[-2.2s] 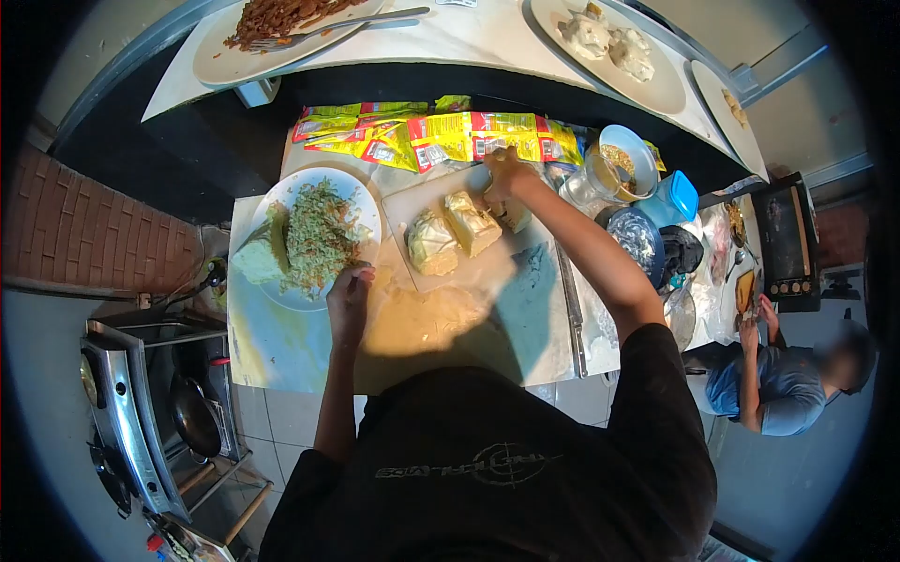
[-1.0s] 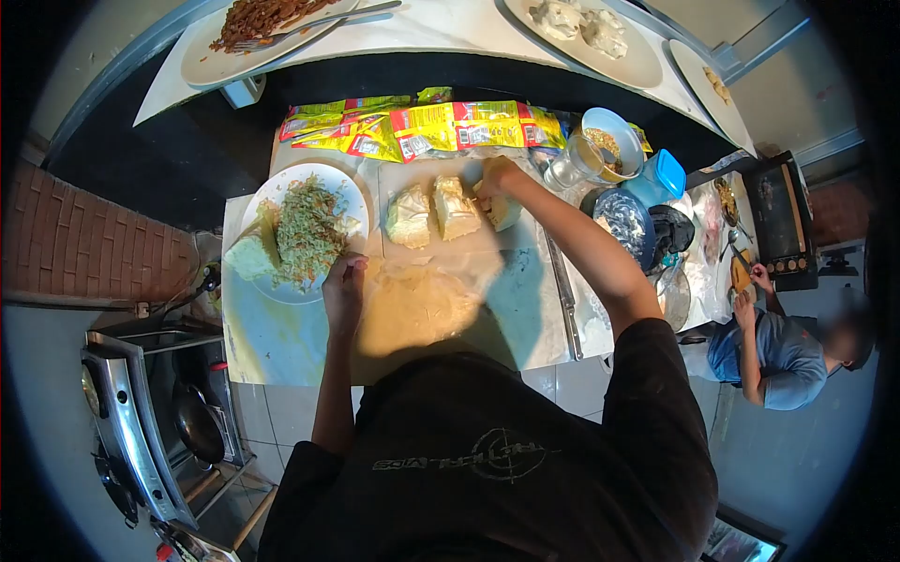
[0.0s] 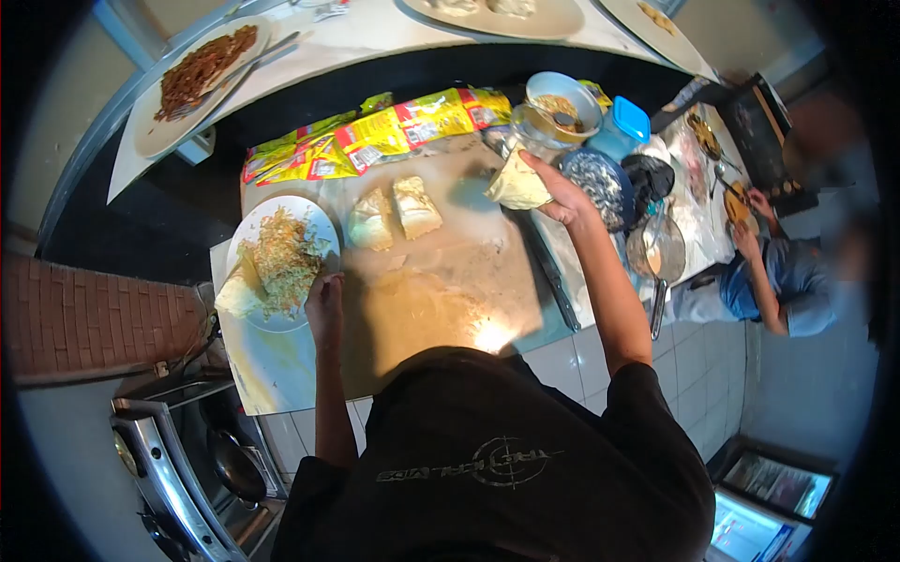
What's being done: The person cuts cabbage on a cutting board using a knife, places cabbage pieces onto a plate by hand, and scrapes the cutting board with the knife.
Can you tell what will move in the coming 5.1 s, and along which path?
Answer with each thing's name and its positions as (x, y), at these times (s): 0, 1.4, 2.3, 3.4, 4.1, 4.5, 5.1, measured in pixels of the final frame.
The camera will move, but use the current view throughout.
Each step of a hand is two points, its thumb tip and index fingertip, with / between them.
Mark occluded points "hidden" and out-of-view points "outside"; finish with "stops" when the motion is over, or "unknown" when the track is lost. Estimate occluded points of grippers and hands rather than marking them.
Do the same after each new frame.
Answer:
pale green cabbage wedge: (517, 184) (710, 207) (716, 221) (700, 220) (682, 189) (685, 191) (691, 195)
left hand: (335, 276)/(339, 272) (495, 316)/(500, 314) (512, 322)/(516, 318) (513, 336)/(515, 332) (513, 331)/(516, 328) (516, 322)/(519, 318) (421, 319)/(422, 314)
right hand: (520, 151)/(502, 159) (727, 196)/(713, 186) (734, 212)/(721, 202) (717, 211)/(704, 203) (679, 181)/(686, 182) (686, 181)/(695, 177) (648, 217)/(645, 210)

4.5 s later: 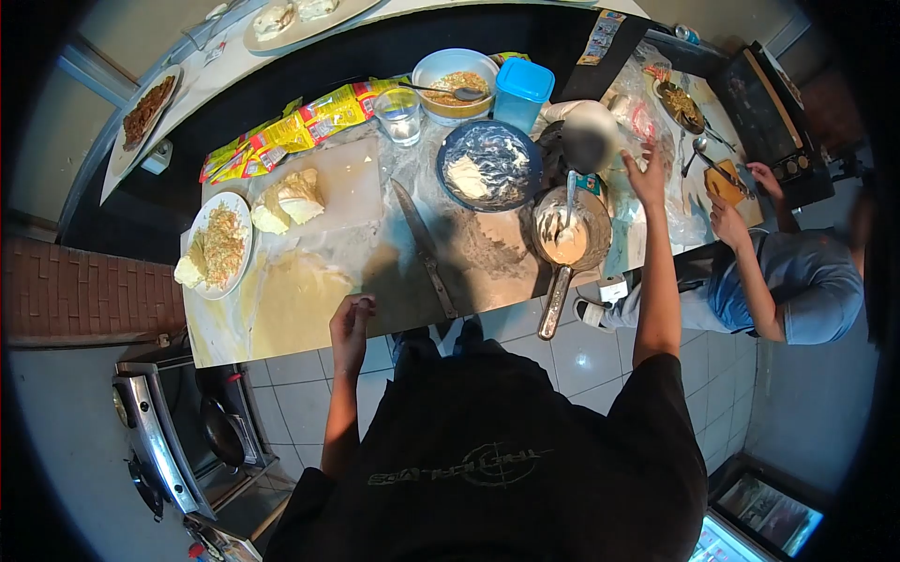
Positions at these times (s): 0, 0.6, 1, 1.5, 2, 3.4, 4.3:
left hand: (364, 299)/(372, 296) (287, 291)/(292, 287) (256, 258)/(250, 248) (302, 296)/(293, 267) (288, 275)/(284, 273) (255, 331)/(238, 310) (230, 348)/(218, 336)
right hand: (626, 148)/(642, 143) (503, 183)/(501, 175) (362, 174)/(350, 157) (349, 174)/(340, 163) (350, 212)/(342, 204) (261, 253)/(251, 251) (287, 263)/(286, 238)

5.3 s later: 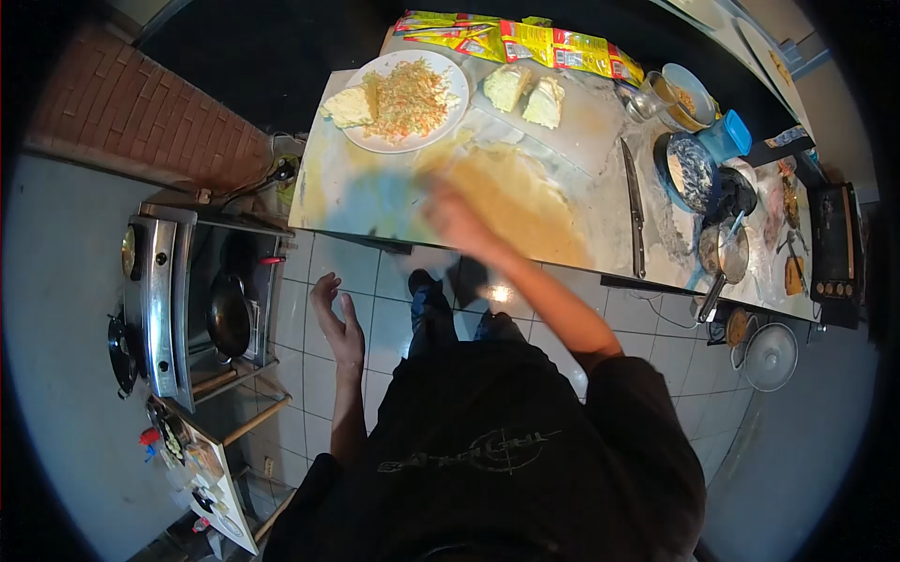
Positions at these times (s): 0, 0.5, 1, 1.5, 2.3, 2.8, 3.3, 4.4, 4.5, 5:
rounded cabbage wedge: (506, 89) (506, 89) (506, 89) (511, 79) (518, 83) (483, 69) (476, 72) (526, 80) (522, 78) (461, 66)
blocky cabbage wedge: (544, 103) (544, 103) (544, 103) (547, 99) (579, 106) (587, 102) (584, 104) (596, 123) (601, 116) (593, 123)
left hand: (345, 291)/(333, 274) (314, 210)/(315, 200) (436, 133)/(430, 117) (520, 88)/(511, 51) (523, 92)/(512, 60) (494, 74)/(478, 44) (487, 78)/(469, 49) (524, 90)/(523, 61) (523, 88)/(520, 59) (471, 78)/(454, 43)
right hand: (427, 210)/(420, 183) (417, 222)/(396, 203) (568, 183)/(570, 170) (550, 119)/(573, 86) (574, 121)/(586, 90) (579, 137)/(611, 104) (575, 120)/(604, 103) (600, 138)/(619, 114) (606, 133)/(626, 110) (531, 134)/(527, 113)

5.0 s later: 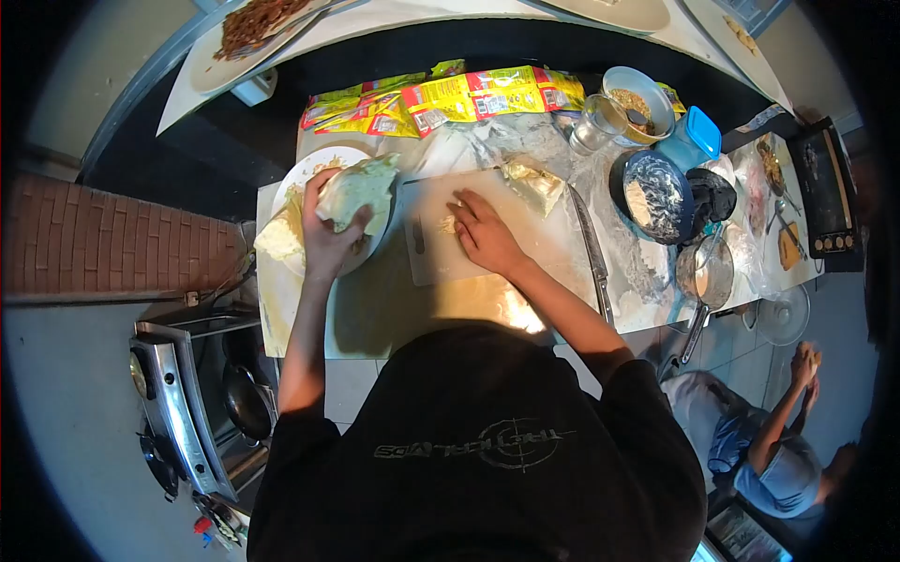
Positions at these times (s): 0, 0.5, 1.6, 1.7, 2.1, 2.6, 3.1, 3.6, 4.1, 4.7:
rounded cabbage wedge: (357, 192) (307, 280) (452, 187) stops
left hand: (370, 206)/(340, 169) (319, 285)/(284, 257) (417, 219)/(393, 191) (406, 245)/(385, 223) (413, 271)/(398, 248) (427, 258)/(421, 235) (380, 266)/(379, 258) (380, 274)/(380, 270) (356, 277)/(359, 272) (374, 281)/(370, 271)
right hand: (463, 222)/(453, 199) (462, 251)/(441, 239) (533, 263)/(529, 234) (519, 269)/(512, 241) (472, 253)/(459, 226) (454, 248)/(439, 233) (443, 263)/(423, 250) (454, 264)/(445, 256) (386, 200)/(376, 201) (459, 240)/(444, 232)

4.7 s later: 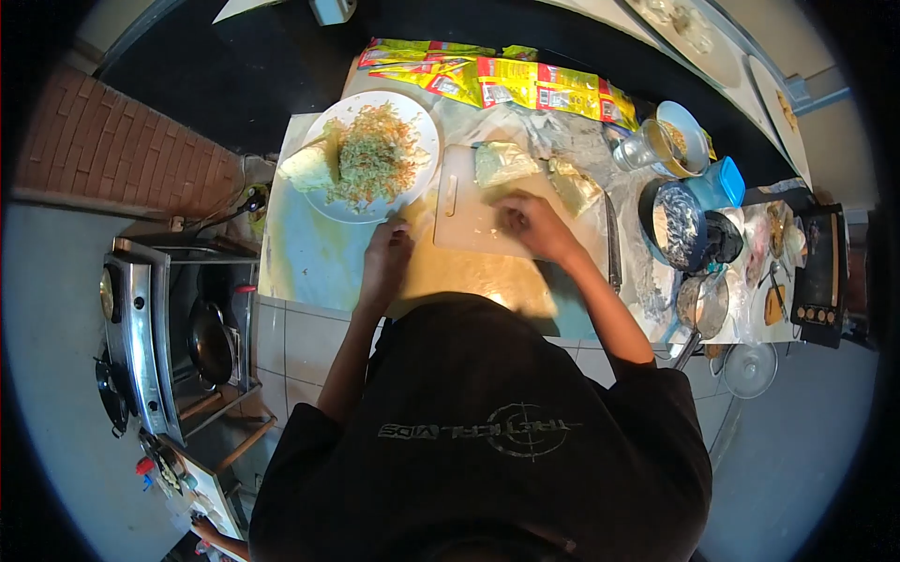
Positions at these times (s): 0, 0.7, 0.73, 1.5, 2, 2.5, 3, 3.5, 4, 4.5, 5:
left hand: (406, 235)/(404, 223) (445, 240)/(447, 222) (443, 239)/(444, 220) (443, 242)/(428, 197) (427, 249)/(396, 194) (393, 256)/(353, 213) (418, 260)/(392, 213) (424, 260)/(419, 243) (439, 269)/(430, 232) (435, 266)/(429, 230) (430, 264)/(428, 232)
right hand: (504, 214)/(491, 203) (497, 243)/(485, 216) (494, 242)/(481, 217) (489, 250)/(484, 236) (484, 232)/(481, 229) (424, 140)/(412, 136) (428, 167)/(416, 151) (516, 229)/(510, 205) (505, 237)/(505, 211) (474, 234)/(469, 224) (462, 215)/(457, 208)

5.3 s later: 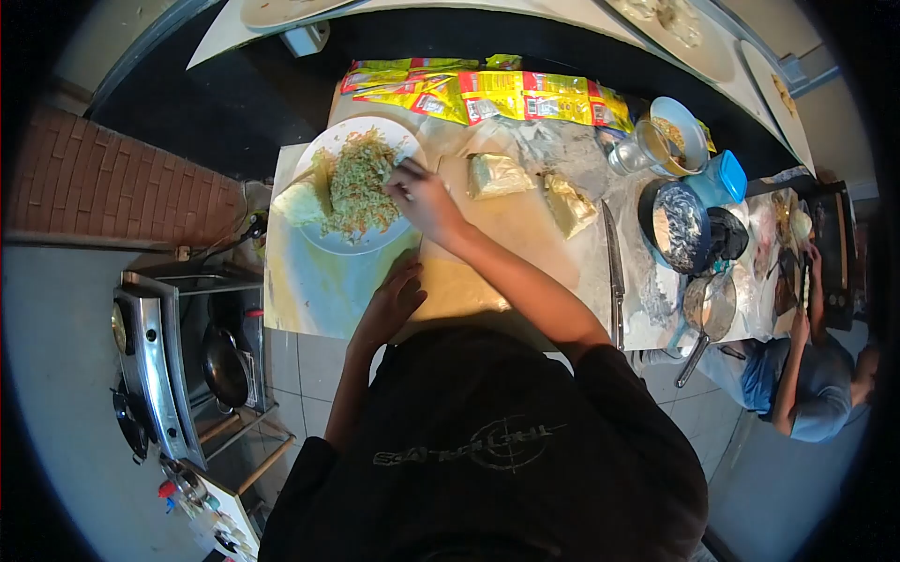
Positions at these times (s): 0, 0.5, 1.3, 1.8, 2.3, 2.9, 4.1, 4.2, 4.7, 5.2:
rounded cabbage wedge: (498, 176) (498, 176) (499, 188) (500, 209) stops
long kitchen knife: (615, 275) (615, 275) (615, 275) (615, 267) (653, 280) (516, 219) (512, 219) (511, 217) (521, 215) (520, 216)
left hand: (424, 291)/(420, 264) (413, 273)/(410, 247) (499, 204)/(504, 166) (507, 223)/(508, 182) (495, 220)/(486, 181) (495, 226)/(492, 202) (493, 227)/(493, 206) (493, 226)/(493, 206) (496, 224)/(495, 205) (501, 221)/(492, 198)
right hand: (399, 191)/(387, 178) (516, 233)/(513, 224) (618, 270)/(626, 259) (614, 307)/(625, 306) (621, 327)/(620, 323) (529, 279)/(531, 281) stops

